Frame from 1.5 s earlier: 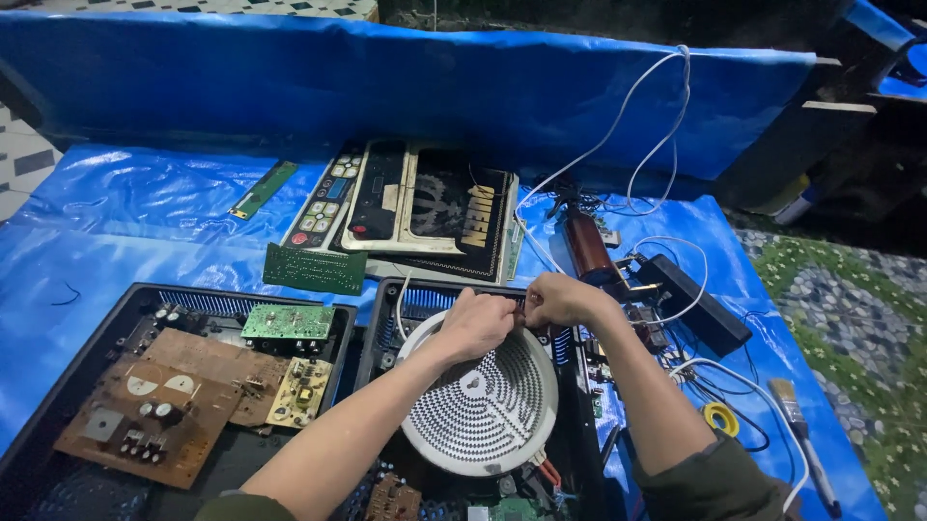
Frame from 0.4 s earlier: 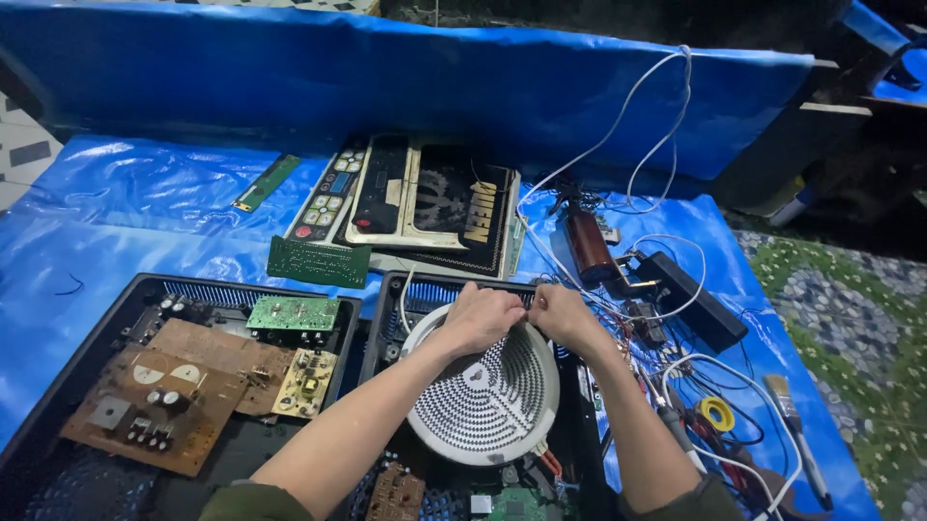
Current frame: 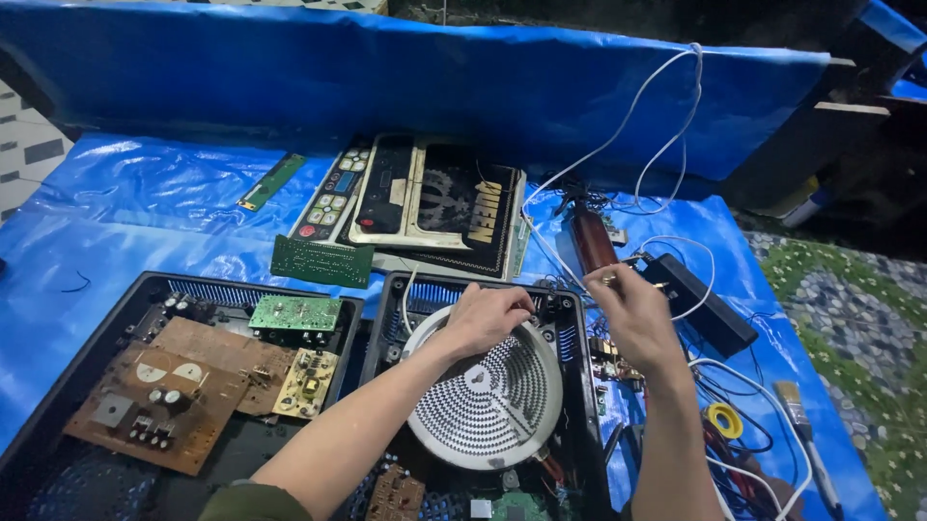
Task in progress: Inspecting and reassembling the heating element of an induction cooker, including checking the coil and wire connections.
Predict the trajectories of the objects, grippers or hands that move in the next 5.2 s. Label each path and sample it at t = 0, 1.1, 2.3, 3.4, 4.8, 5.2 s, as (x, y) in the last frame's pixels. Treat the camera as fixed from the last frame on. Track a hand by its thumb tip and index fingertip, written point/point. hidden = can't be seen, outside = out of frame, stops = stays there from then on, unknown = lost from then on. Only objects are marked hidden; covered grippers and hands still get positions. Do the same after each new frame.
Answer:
slim metal screwdriver: (604, 281) (563, 296) (544, 291) (553, 295) (557, 299) (550, 296)
right hand: (590, 287)/(583, 279) (579, 272)/(572, 277) (542, 288)/(531, 253) (553, 266)/(561, 267) (569, 266)/(569, 258) (545, 275)/(544, 272)

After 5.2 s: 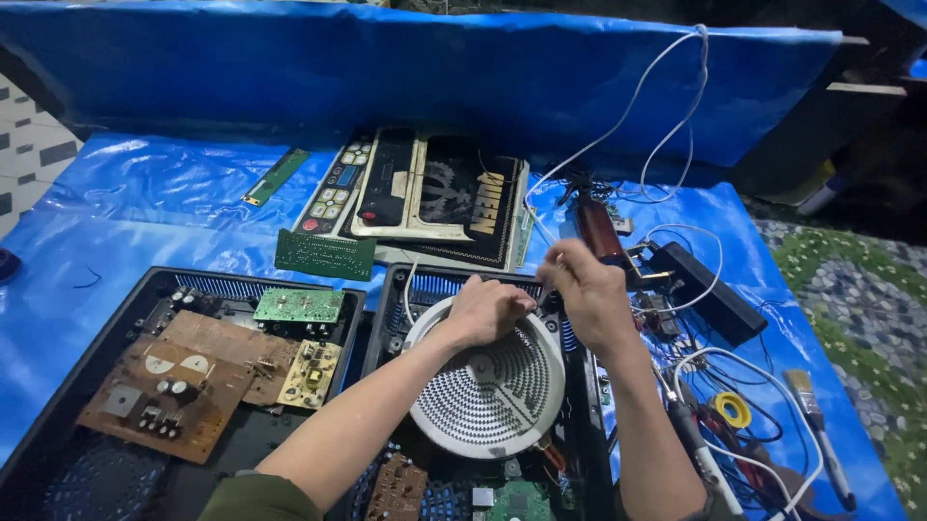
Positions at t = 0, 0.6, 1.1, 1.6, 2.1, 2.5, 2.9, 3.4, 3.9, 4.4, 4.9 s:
right hand: (543, 264)/(543, 261) (549, 282)/(532, 268) (570, 262)/(564, 239) (556, 250)/(560, 253) (544, 274)/(534, 259) (566, 260)/(567, 245) (546, 270)/(536, 262) (563, 263)/(559, 253) (557, 255)/(557, 254) (551, 286)/(533, 250) (546, 278)/(536, 276)

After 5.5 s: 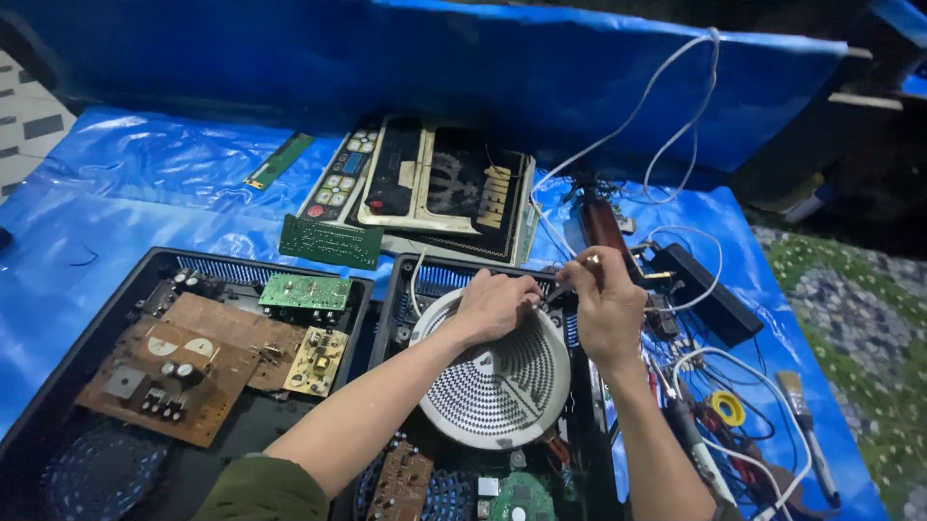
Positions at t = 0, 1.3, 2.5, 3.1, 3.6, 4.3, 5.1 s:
right hand: (571, 261)/(573, 259) (572, 257)/(566, 249) (581, 249)/(574, 243) (561, 255)/(555, 237) (554, 257)/(544, 239) (562, 276)/(547, 254) (567, 274)/(555, 250)

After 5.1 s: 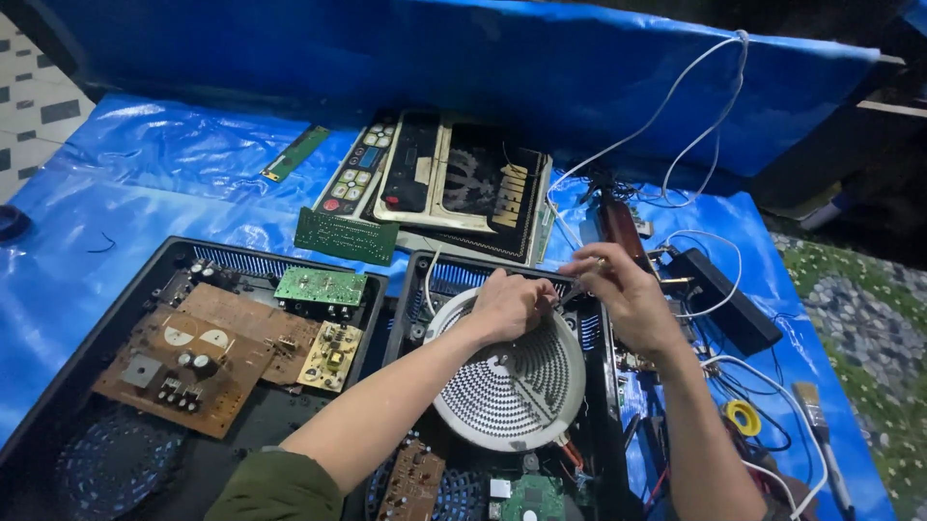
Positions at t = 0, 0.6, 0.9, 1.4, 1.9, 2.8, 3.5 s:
slim metal screwdriver: (579, 285) (601, 289) (586, 283) (593, 282) (587, 283) (581, 282) (580, 289)
right hand: (585, 277)/(574, 252) (627, 270)/(628, 269) (591, 268)/(588, 254) (605, 264)/(601, 255) (602, 263)/(600, 252) (585, 265)/(574, 262) (586, 289)/(570, 278)

